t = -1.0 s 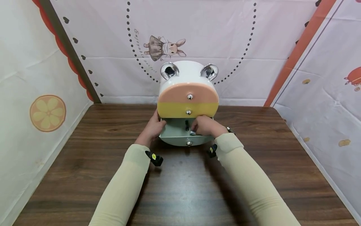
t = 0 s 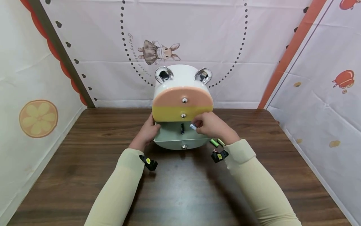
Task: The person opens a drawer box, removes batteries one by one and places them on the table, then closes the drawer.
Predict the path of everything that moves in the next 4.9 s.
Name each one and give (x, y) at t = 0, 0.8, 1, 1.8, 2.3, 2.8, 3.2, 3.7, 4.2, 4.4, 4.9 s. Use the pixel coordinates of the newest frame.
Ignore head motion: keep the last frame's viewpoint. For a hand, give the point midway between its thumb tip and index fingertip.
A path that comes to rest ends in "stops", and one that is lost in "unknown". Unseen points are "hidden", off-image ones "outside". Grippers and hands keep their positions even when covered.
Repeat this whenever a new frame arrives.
light blue battery: (193, 127) (209, 128) (213, 130) (222, 139) (224, 145) (226, 151) stops
right hand: (193, 128) (208, 130) (212, 131) (221, 140) (223, 146) (225, 151) (225, 154) (225, 153) (223, 145) (221, 141) (209, 132)

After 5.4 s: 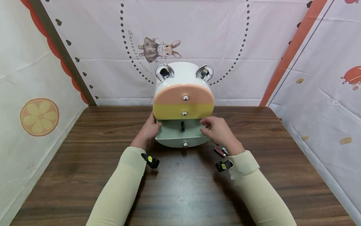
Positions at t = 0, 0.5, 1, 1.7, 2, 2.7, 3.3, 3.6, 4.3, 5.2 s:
black battery: (183, 127) (183, 127) (183, 127) (183, 127) (183, 128) (184, 131) (186, 135) (188, 134) (198, 128) (212, 130)
right hand: (198, 127) (191, 125) (186, 125) (180, 130) (176, 130) (180, 136) (185, 135) (187, 134) (196, 129) (211, 131)

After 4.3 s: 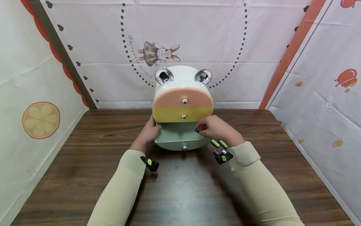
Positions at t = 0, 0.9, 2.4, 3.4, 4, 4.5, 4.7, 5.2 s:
black battery: (197, 131) (211, 133) (230, 149) (233, 156) stops
right hand: (196, 132) (210, 134) (227, 148) (232, 155) (232, 155) (226, 148) (222, 148) (206, 152)

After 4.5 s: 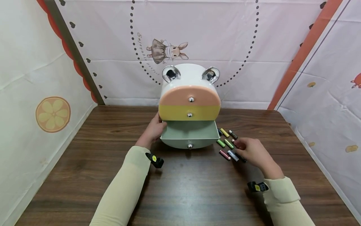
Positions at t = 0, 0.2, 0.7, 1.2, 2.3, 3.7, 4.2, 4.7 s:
green drawer with silver knob: (190, 135) (190, 135) (190, 135) (190, 135) (190, 134) (189, 126) stops
right hand: (233, 148) (229, 148) (212, 151) (198, 150) (186, 148) (185, 132) stops

